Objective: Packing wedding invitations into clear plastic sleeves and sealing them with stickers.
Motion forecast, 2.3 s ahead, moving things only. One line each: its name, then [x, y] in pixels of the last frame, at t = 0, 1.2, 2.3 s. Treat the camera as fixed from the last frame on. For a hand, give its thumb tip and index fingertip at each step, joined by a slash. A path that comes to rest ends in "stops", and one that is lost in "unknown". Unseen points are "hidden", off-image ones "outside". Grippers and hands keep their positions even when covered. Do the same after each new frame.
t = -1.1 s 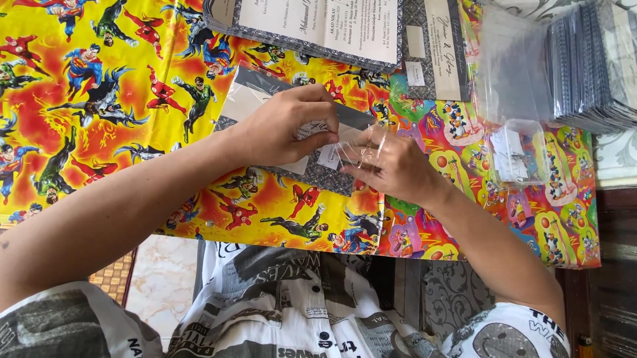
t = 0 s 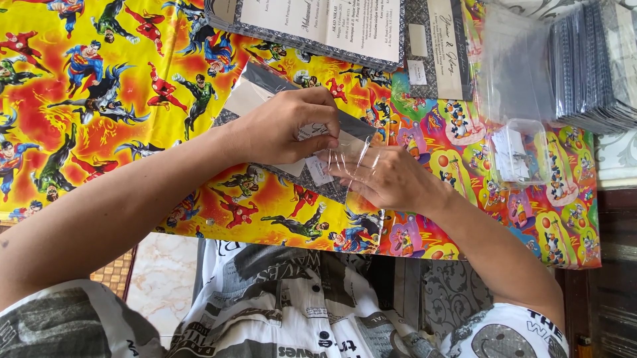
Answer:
small white name label: [320, 168] [316, 158] [302, 149]
left hand: [336, 139]/[336, 137] [316, 95]/[318, 92] [258, 95]/[237, 93]
right hand: [344, 182]/[332, 173] [345, 169]/[324, 165] [332, 188]/[312, 162]

